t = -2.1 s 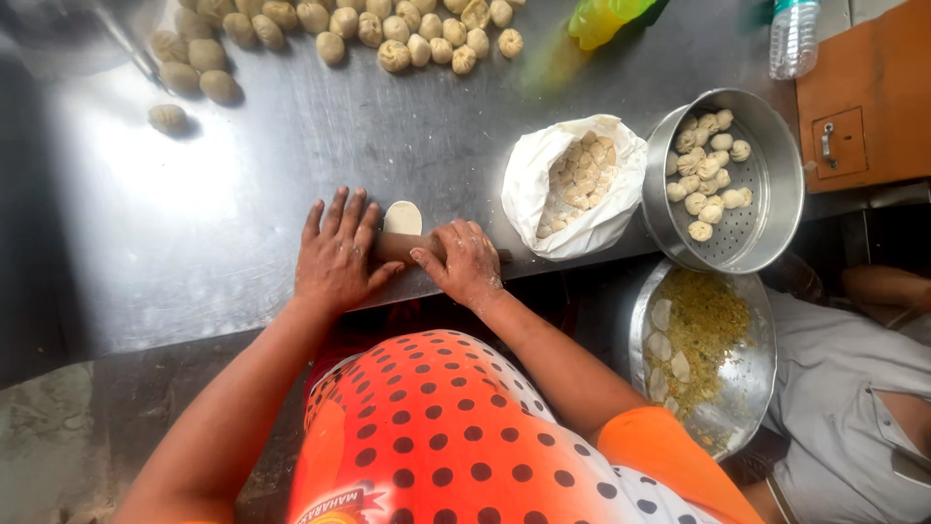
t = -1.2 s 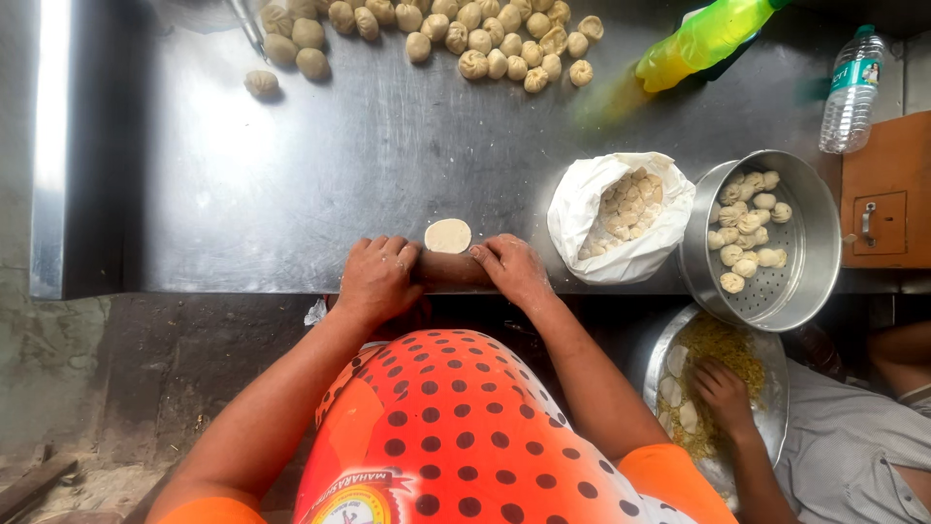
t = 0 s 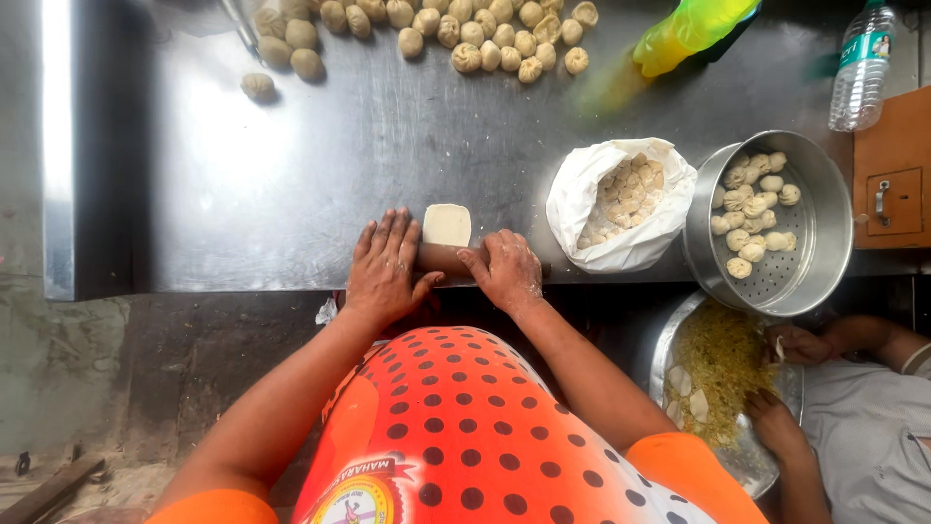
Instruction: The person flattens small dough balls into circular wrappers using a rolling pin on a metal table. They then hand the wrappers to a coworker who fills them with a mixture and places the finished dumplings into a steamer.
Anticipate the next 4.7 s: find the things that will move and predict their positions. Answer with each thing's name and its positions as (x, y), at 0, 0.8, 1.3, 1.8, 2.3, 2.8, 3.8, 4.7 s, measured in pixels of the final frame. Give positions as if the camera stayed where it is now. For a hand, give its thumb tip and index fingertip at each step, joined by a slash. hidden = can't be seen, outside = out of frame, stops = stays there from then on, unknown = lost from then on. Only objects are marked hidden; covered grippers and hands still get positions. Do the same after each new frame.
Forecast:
wooden rolling pin: (444, 259) (447, 288) (448, 218) (446, 264) (469, 292) (454, 294) stops
small dough wrapper: (447, 226) (446, 237) (444, 226) (444, 226) (465, 243) (721, 333) hidden hidden
left hand: (437, 278)/(411, 224) (419, 303)/(411, 264) (442, 205)/(411, 145) (435, 281)/(416, 236) (448, 299)/(444, 262) (444, 295)/(432, 266) (437, 294)/(425, 254) (433, 294)/(421, 257)
right hand: (464, 256)/(488, 253) (470, 234)/(471, 232) (463, 200)/(485, 198) (469, 245)/(484, 245) (467, 230)/(472, 224) (716, 338)/(720, 333) (626, 191)/(636, 171) (627, 172)/(629, 159)

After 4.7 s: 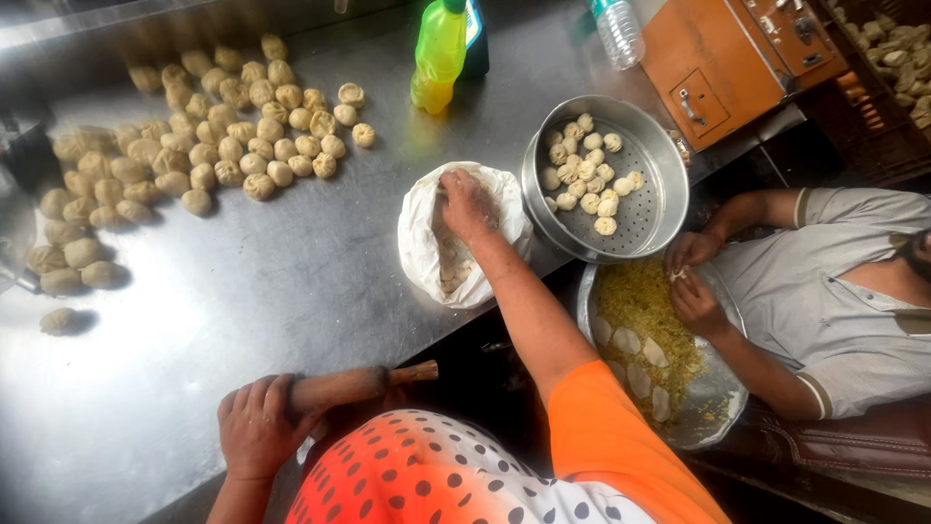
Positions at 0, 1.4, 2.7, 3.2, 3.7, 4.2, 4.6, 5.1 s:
wooden rolling pin: (337, 389) (375, 383) (356, 322) (364, 366) (357, 378) (356, 337) (369, 350) (363, 327)
small dough wrapper: hidden hidden (365, 316) (365, 316) (344, 334) (328, 327) stops
left hand: (321, 402)/(290, 375) (359, 396)/(329, 364) (363, 327)/(322, 267) (355, 385)/(330, 348) (334, 402)/(311, 370) (351, 358)/(317, 313) (364, 357)/(323, 299) (360, 331)/(315, 273)
right hand: (451, 194)/(445, 183) (303, 342)/(294, 281) (374, 321)/(399, 306) (372, 337)/(387, 325) (358, 317)/(361, 313) (376, 338)/(398, 322) (377, 353)/(404, 330) (374, 327)/(401, 308)

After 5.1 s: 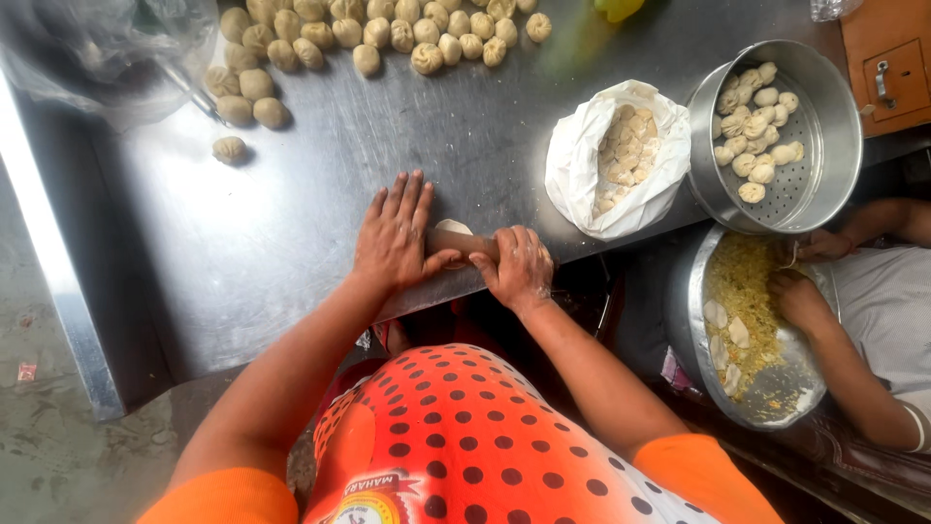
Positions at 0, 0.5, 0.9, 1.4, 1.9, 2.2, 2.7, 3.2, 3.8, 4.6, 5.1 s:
wooden rolling pin: (460, 245) (448, 294) (446, 294) (439, 276) (447, 198) (437, 250) (459, 302) (434, 318) (424, 315) (435, 305) (440, 305)
small dough wrapper: (454, 229) (435, 239) (433, 249) (438, 221) (438, 221) (438, 221) (440, 231) (437, 266) (693, 309) hidden hidden
left hand: (458, 247)/(426, 177) (421, 310)/(411, 273) (416, 309)/(406, 272) (414, 295)/(403, 260) (440, 189)/(405, 124) (433, 274)/(402, 216) (435, 314)/(424, 275) (417, 322)/(410, 290) (410, 314)/(404, 290) (415, 305)/(402, 272) (414, 310)/(406, 272)
right hand: (471, 248)/(497, 236) (443, 219)/(444, 206) (441, 235)/(445, 229) (470, 258)/(481, 255) (458, 184)/(483, 187) (462, 242)/(486, 238) (445, 215)/(451, 214) (442, 256)/(443, 252) (688, 318)/(689, 316) (573, 211)/(574, 188) (586, 206)/(593, 189)

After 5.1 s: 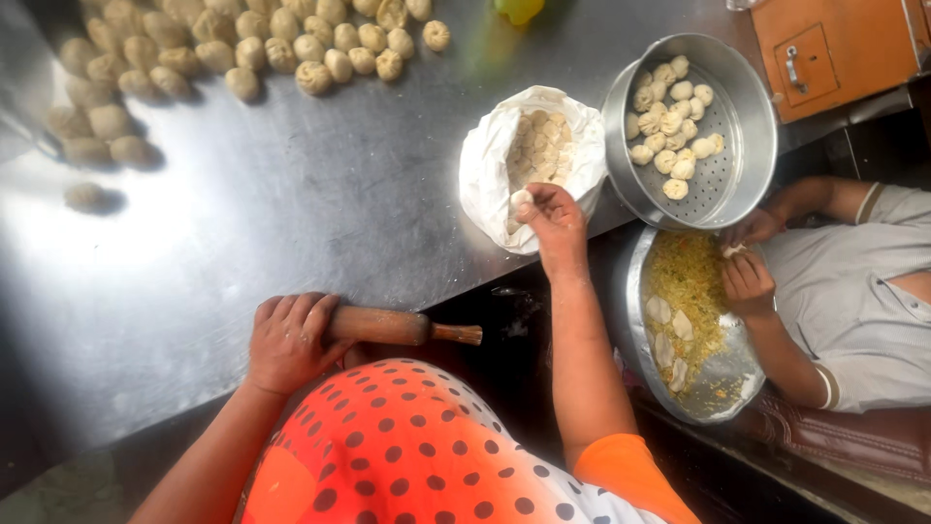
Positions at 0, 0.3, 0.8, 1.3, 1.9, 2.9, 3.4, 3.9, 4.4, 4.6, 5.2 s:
wooden rolling pin: (375, 325) (379, 320) (381, 328) (375, 289) (392, 253) (396, 311) (395, 240) (405, 241) (400, 295) (394, 294) (398, 336)
small dough wrapper: (521, 202) (385, 266) (391, 255) (397, 244) (397, 244) (382, 269) (377, 259) (377, 259) (391, 304) (381, 309) (496, 278)
left hand: (347, 333)/(333, 294) (355, 334)/(338, 294) (361, 342)/(342, 301) (361, 311)/(336, 277) (390, 268)/(351, 198) (368, 336)/(350, 301) (391, 234)/(356, 167) (397, 224)/(364, 157) (385, 313)/(358, 263) (378, 304)/(357, 267) (375, 344)/(365, 309)
right hand: (521, 205)/(527, 187) (372, 274)/(371, 265) (330, 268)/(332, 201) (397, 268)/(413, 252) (404, 267)/(433, 250) (401, 248)/(404, 244) (414, 234)/(441, 227) (417, 223)/(445, 222) (414, 266)/(430, 265) (389, 309)/(392, 278) (494, 256)/(484, 255)

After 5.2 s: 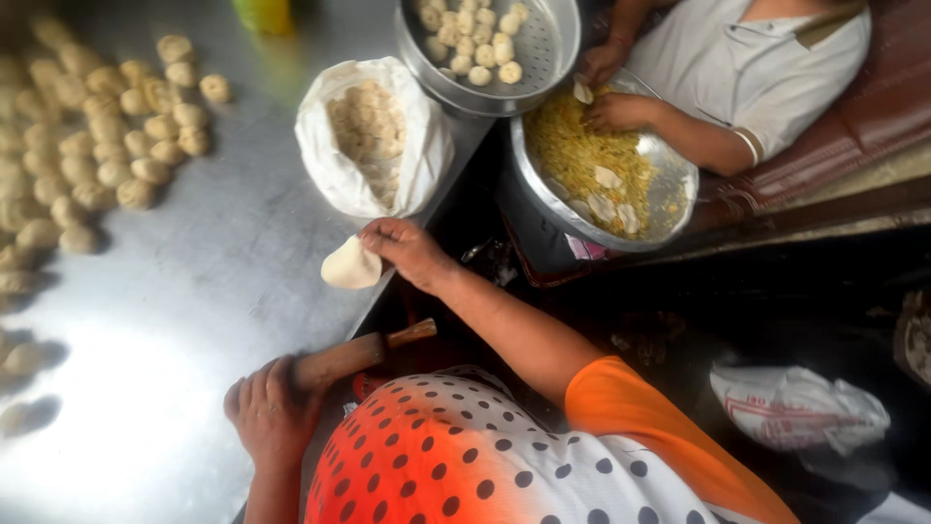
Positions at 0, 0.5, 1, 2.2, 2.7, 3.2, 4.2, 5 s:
wooden rolling pin: (336, 361) (325, 363) (325, 369) (307, 356) (302, 350) (317, 334) (242, 289) (304, 343)
small dough wrapper: (352, 263) (585, 165) (584, 164) hidden hidden hidden hidden hidden
left hand: (320, 380)/(287, 360) (312, 383)/(280, 361) (315, 386)/(274, 367) (296, 380)/(247, 361) (301, 371)/(251, 353) (305, 356)/(263, 337) (224, 286)/(147, 252) (295, 374)/(249, 357)
right hand: (367, 239)/(361, 244) (582, 167)/(586, 165) (423, 169)/(422, 157) (274, 302)/(268, 287) (236, 319)/(196, 274) (229, 302)/(194, 264) (250, 274)/(272, 248) (262, 280)/(264, 267)

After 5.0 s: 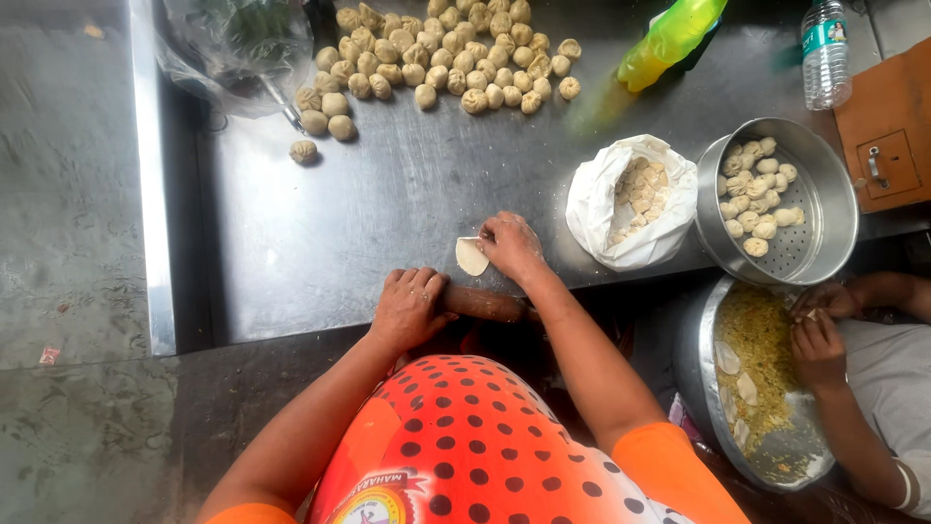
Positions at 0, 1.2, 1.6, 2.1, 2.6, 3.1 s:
wooden rolling pin: (479, 303) (470, 246) (467, 259) (474, 305) (476, 231) (476, 260)
small dough wrapper: (471, 256) (467, 244) (467, 244) (474, 245) (472, 235) (472, 235)
left hand: (453, 316)/(441, 278) (468, 251)/(442, 197) (466, 269)/(436, 212) (447, 316)/(435, 283) (475, 217)/(453, 166) (466, 273)/(441, 213)
right hand: (480, 241)/(487, 236) (480, 251)/(502, 247) (481, 257)/(497, 248) (488, 242)/(487, 242) (490, 217)/(511, 221) (487, 276)/(509, 253)

